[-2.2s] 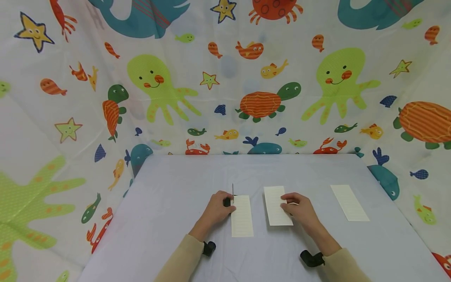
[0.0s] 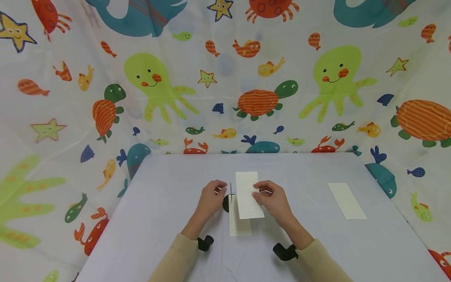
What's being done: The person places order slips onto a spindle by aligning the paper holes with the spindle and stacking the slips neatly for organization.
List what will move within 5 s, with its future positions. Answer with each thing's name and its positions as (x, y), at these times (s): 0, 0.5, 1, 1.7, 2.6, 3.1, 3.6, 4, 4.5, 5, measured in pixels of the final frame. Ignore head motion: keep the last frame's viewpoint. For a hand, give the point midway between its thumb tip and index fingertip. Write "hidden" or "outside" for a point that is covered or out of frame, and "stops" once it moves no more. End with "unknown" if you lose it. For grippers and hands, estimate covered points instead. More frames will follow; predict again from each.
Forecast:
white lined order slip: (249, 195) (243, 193) (240, 194) (241, 195) (241, 196) (241, 197) (240, 202) (240, 208) (240, 212) (240, 214)
left hand: (222, 188) (222, 176) (225, 176) (226, 178) (227, 179) (227, 180) (226, 188) (225, 190) (226, 196) (226, 197)
right hand: (250, 191) (244, 189) (240, 189) (241, 191) (242, 193) (241, 194) (240, 201) (241, 205) (241, 209) (241, 212)

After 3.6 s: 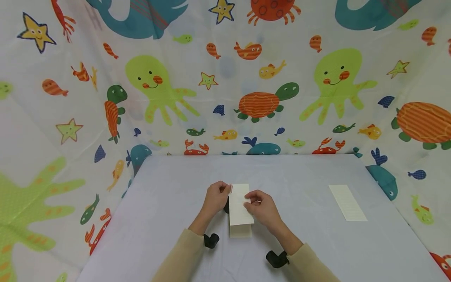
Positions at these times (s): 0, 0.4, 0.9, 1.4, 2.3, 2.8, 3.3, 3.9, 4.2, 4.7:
white lined order slip: (241, 204) (241, 209) (241, 213) stops
left hand: (227, 189) (226, 192) (227, 197) (227, 199) (229, 205) stops
right hand: (241, 203) (242, 207) (241, 210) (242, 213) (242, 213) (245, 215) (251, 217) (267, 217) (277, 215) (294, 207)

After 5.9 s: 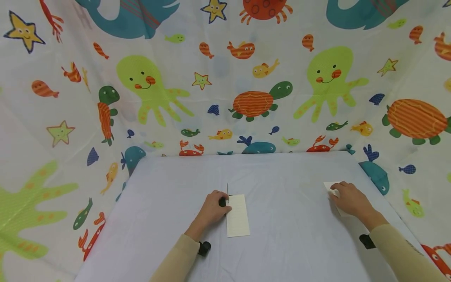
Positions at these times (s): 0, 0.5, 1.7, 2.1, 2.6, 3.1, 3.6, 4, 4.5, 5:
white lined order slip: (336, 194) (340, 200) (344, 201) (340, 202) (334, 202) (324, 200) (313, 202) (304, 205) (291, 207) (280, 209)
right hand: (328, 194) (342, 197) (343, 199) (339, 198) (335, 196) (325, 197) (313, 199) (303, 201) (289, 203) (279, 203)

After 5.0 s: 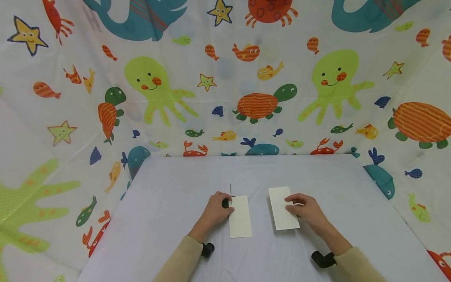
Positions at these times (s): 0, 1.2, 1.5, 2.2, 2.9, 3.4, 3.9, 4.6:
white lined order slip: (283, 208) (264, 204) (261, 201) (254, 196) (244, 194) (241, 196) stops
left hand: (228, 206) (227, 205) (226, 204) (222, 191) (224, 178) stops
right hand: (282, 205) (263, 199) (260, 197) (253, 192) (244, 191) (240, 192) stops

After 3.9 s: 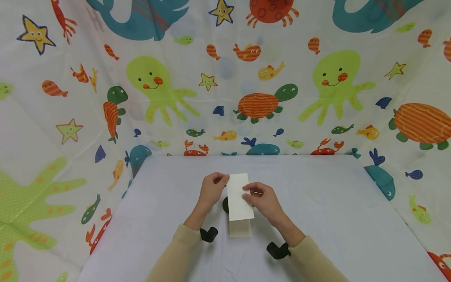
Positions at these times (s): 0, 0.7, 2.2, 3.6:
white lined order slip: (240, 197) (241, 198) (242, 199) (241, 210)
left hand: (225, 177) (226, 179) (227, 180) (226, 193)
right hand: (239, 193) (239, 195) (241, 196) (240, 210)

